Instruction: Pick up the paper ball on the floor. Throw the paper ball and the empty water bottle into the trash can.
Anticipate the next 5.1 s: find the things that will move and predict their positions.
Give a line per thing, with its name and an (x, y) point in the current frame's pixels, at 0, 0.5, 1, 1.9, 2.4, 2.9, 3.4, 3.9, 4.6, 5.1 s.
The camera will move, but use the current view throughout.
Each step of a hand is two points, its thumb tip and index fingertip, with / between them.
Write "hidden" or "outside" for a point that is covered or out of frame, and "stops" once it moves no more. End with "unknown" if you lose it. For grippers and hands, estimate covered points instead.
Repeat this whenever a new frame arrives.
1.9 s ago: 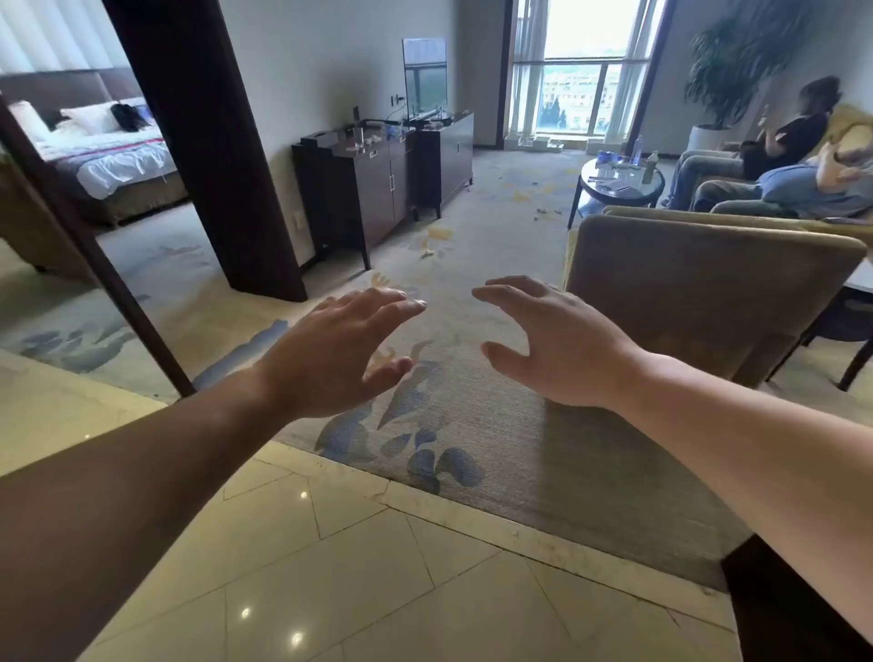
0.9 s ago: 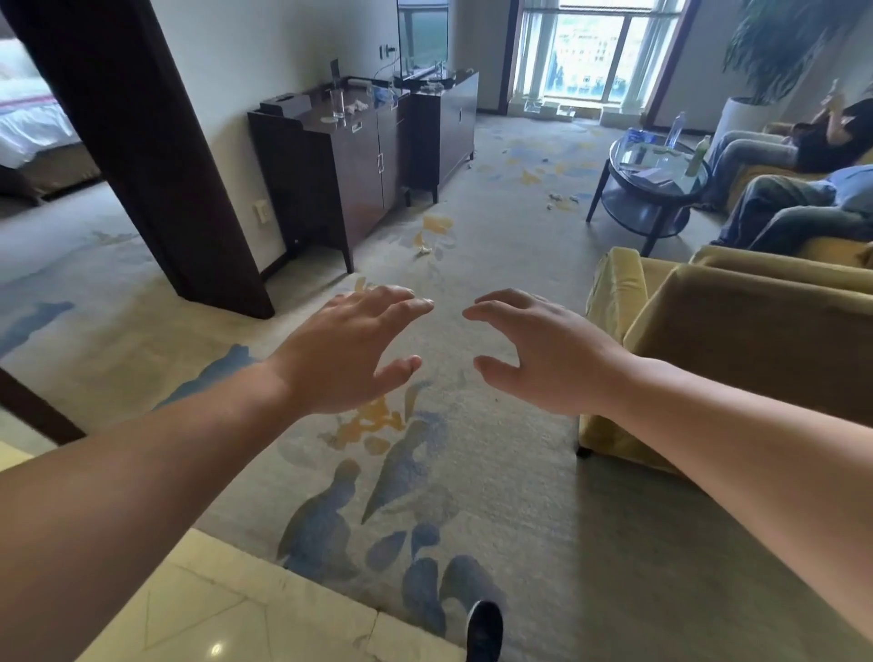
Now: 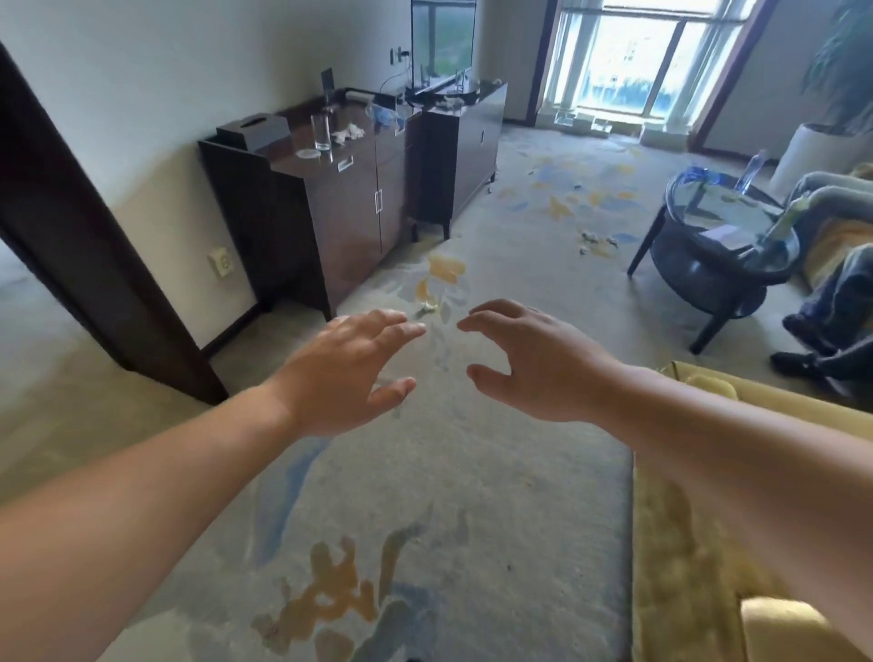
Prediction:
small crumpled white paper ball: (428, 307) (428, 307) (428, 307) (428, 307) (428, 307) (428, 307) (434, 309) (440, 235) hidden hidden
left hand: (416, 379)/(423, 323) (467, 211)/(468, 192) (453, 156)/(452, 147) (452, 140)/(449, 139) (439, 230)/(439, 227) (437, 284)/(438, 280) (428, 306)/(432, 306) (439, 229)/(438, 233) (453, 70)/(458, 68) (443, 60)/(451, 56)
right hand: (463, 365)/(454, 315) (496, 202)/(490, 182) (475, 151)/(469, 141) (463, 140)/(458, 131) (448, 219)/(446, 216) (446, 265)/(444, 262) (447, 278)/(445, 274) (449, 214)/(447, 208) (469, 60)/(465, 46) (462, 55)/(455, 39)

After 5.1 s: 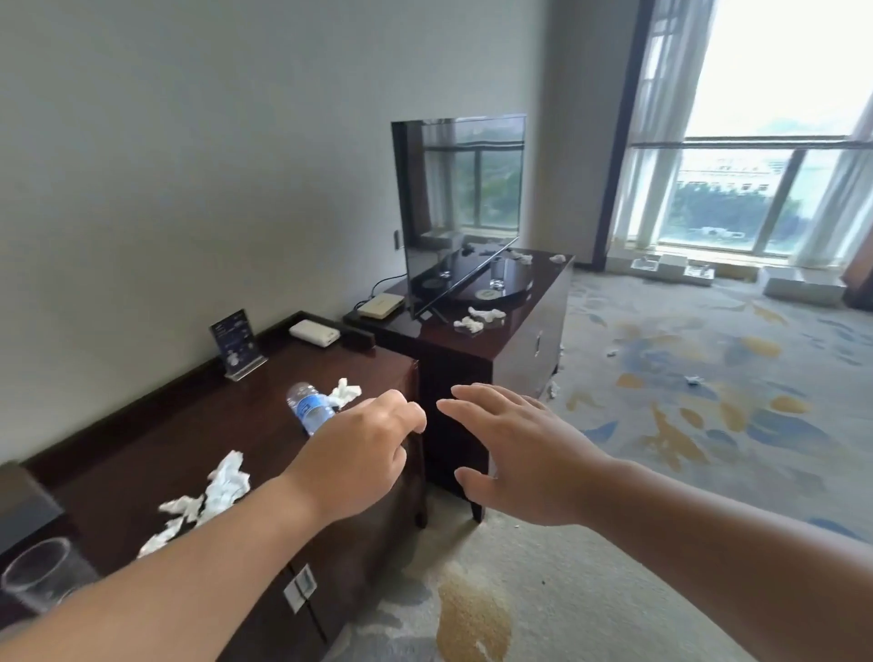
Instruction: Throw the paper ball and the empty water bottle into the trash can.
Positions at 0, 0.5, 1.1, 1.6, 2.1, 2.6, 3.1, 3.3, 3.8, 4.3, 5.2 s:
large crumpled white tissue: (225, 486) (225, 486) (225, 486) (225, 486) (225, 486) (225, 486) (225, 486) (228, 478) (231, 463) (247, 420) (257, 418)
left hand: (391, 445)/(418, 432) (188, 570)/(223, 546) (76, 519)/(117, 496) (120, 529)/(150, 498) (156, 554)/(165, 520) (149, 539)/(158, 525) (171, 506)/(172, 500) (206, 479)/(212, 462) (217, 470)/(211, 464) (247, 412)/(230, 418) (258, 408)/(249, 414)
right hand: (449, 468)/(431, 390) (300, 541)/(269, 469) (148, 497)/(124, 446) (164, 484)/(135, 449) (199, 498)/(172, 476) (211, 495)/(191, 473) (220, 473)/(208, 450) (220, 462)/(212, 442) (235, 449)/(229, 427) (298, 405)/(287, 388) (325, 420)/(292, 427)

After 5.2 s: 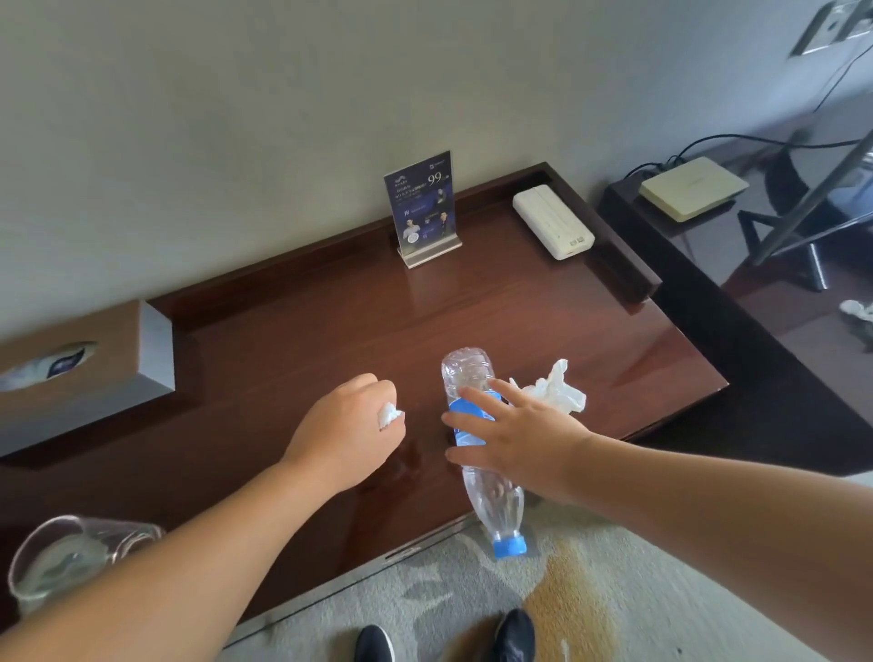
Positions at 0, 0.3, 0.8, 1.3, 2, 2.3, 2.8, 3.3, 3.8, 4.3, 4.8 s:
clear water bottle with blue cap: (482, 448) (482, 441) (579, 314) (659, 326) outside outside outside outside outside outside outside
large crumpled white tissue: (390, 415) (390, 405) (468, 382) hidden hidden hidden hidden hidden hidden hidden hidden
crumpled white tissue wad: (555, 390) (555, 390) (555, 390) (567, 401) (752, 361) outside outside hidden hidden hidden hidden
crumpled white tissue piece: (858, 311) (858, 311) (858, 311) (858, 311) (858, 311) (858, 311) (858, 311) outside (830, 364) hidden hidden
left hand: (396, 405)/(375, 420) (396, 399)/(376, 413) (466, 385)/(480, 368) (542, 417)/(582, 398) (769, 359)/(743, 353) outside outside outside outside outside outside
right hand: (498, 457)/(442, 444) (501, 453)/(459, 429) (576, 359)/(595, 265) (644, 374)/(676, 292) outside outside outside outside outside outside outside

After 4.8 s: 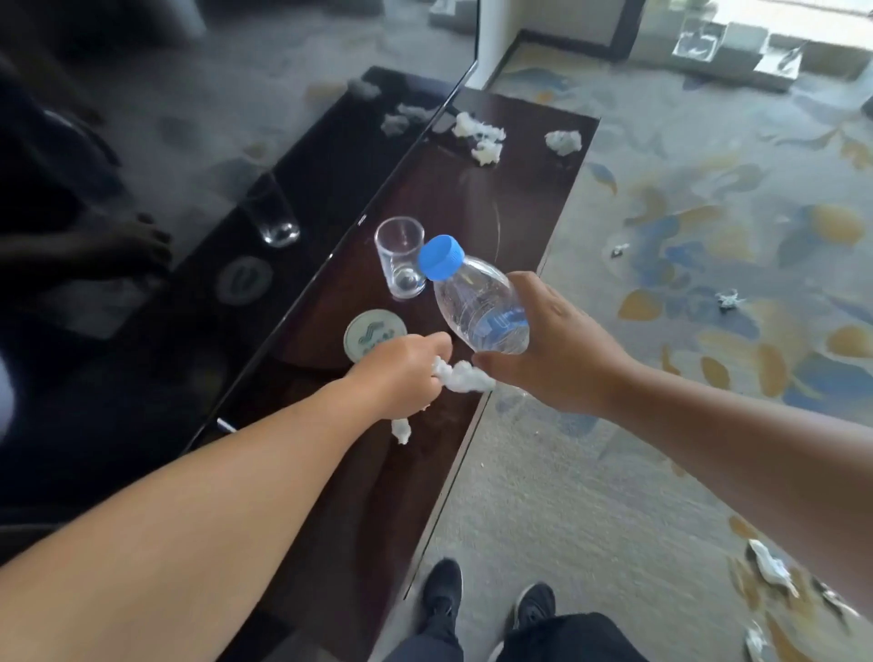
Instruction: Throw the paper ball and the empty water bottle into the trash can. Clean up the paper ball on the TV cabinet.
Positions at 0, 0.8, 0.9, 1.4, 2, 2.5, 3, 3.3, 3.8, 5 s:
clear water bottle with blue cap: (476, 299) (678, 137) (677, 117) (644, 27) (559, 17) (513, 88) (459, 149) (450, 164) (452, 181) (452, 181)
long twisted white tissue: (461, 375) (704, 112) (711, 74) outside outside (512, 29) (462, 97) (453, 104) hidden hidden
left hand: (433, 371)/(441, 365) (706, 108)/(708, 120) (713, 73)/(711, 83) outside outside (518, 28)/(510, 26) (467, 95)/(457, 97) (463, 103)/(442, 98) (483, 63)/(466, 59) outside
right hand: (472, 353)/(494, 285) (826, 79)/(841, 31) (820, 53)/(836, 7) outside outside outside (484, 64)/(473, 50) (471, 83)/(457, 64) (496, 25)/(484, 18) outside

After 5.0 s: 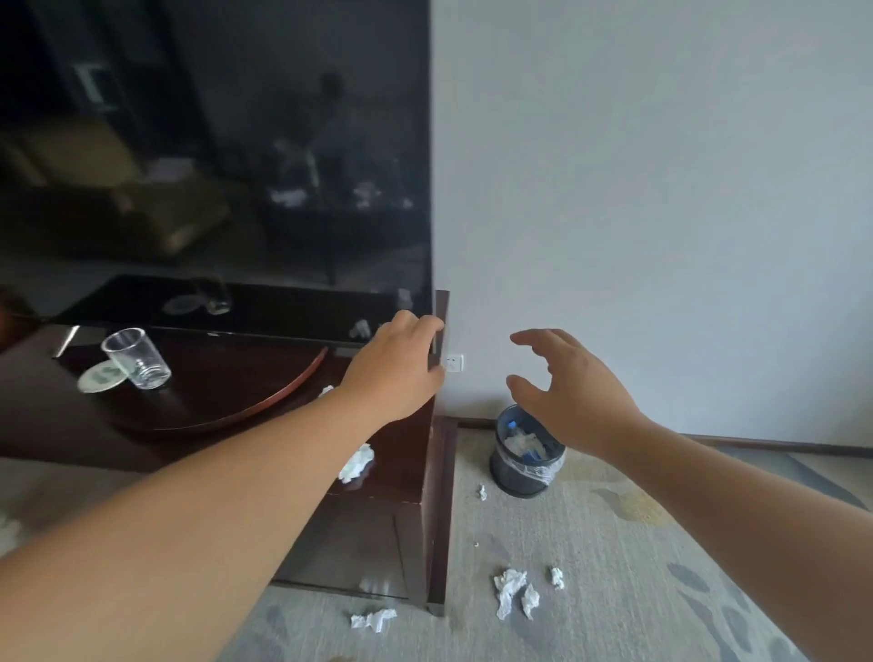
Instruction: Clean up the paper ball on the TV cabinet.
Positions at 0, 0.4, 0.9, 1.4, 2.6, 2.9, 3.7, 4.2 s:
elongated white paper wad: hidden (361, 382) (361, 382) (361, 382) (369, 441) hidden hidden hidden
round white paper ball: (356, 463) (356, 463) (356, 463) (356, 463) (365, 464) (347, 454) (296, 490) (263, 482)
left hand: (442, 359)/(440, 318) (217, 368)/(221, 321) (187, 376)/(191, 340) (305, 391)/(321, 359) (350, 478)/(365, 465) (328, 451)/(346, 450) (281, 482)/(285, 477) (245, 475)/(254, 469)
right hand: (511, 373)/(510, 331) (286, 376)/(299, 330) (260, 357)/(272, 321) (330, 382)/(343, 358) (366, 390)/(386, 373) (365, 406)/(387, 386) (349, 441)/(367, 413) (258, 448)/(274, 407)

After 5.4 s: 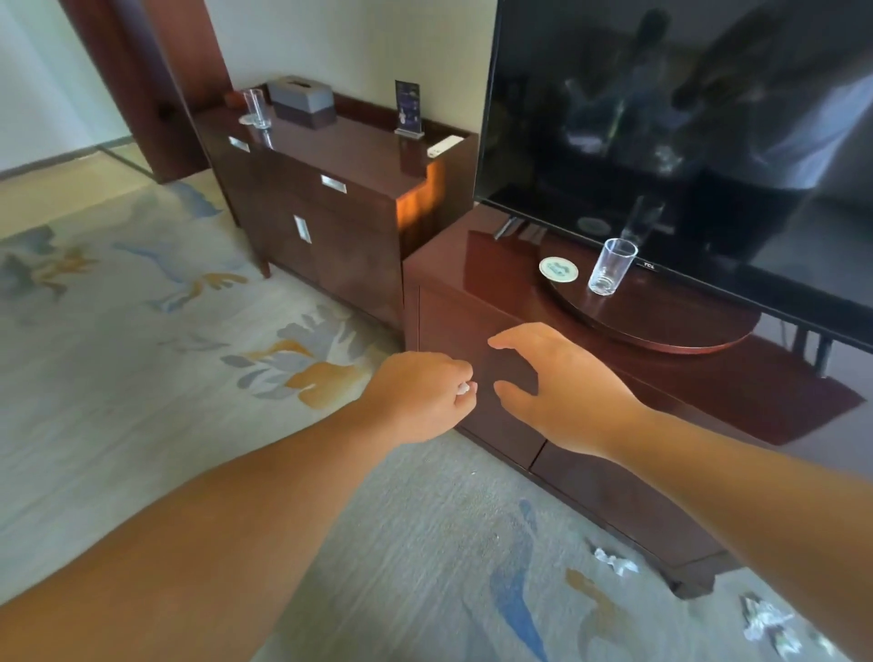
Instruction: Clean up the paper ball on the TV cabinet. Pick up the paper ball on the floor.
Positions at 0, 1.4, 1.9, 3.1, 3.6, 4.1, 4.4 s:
round white paper ball: (464, 389) (784, 588) (691, 589) hidden hidden hidden hidden
twisted white paper scrap: (615, 561) (615, 561) (615, 561) (802, 627) (832, 586) hidden hidden
left hand: (471, 374)/(443, 388) (749, 582)/(746, 582) (669, 580)/(673, 581) (804, 624)/(806, 624) (838, 586)/(832, 587) (773, 538)/(771, 537) (759, 521)/(760, 523)
right hand: (495, 378)/(486, 334) (835, 612)/(831, 581) (739, 620)/(743, 601) outside outside (856, 605)/(862, 591) (837, 583)/(842, 570)

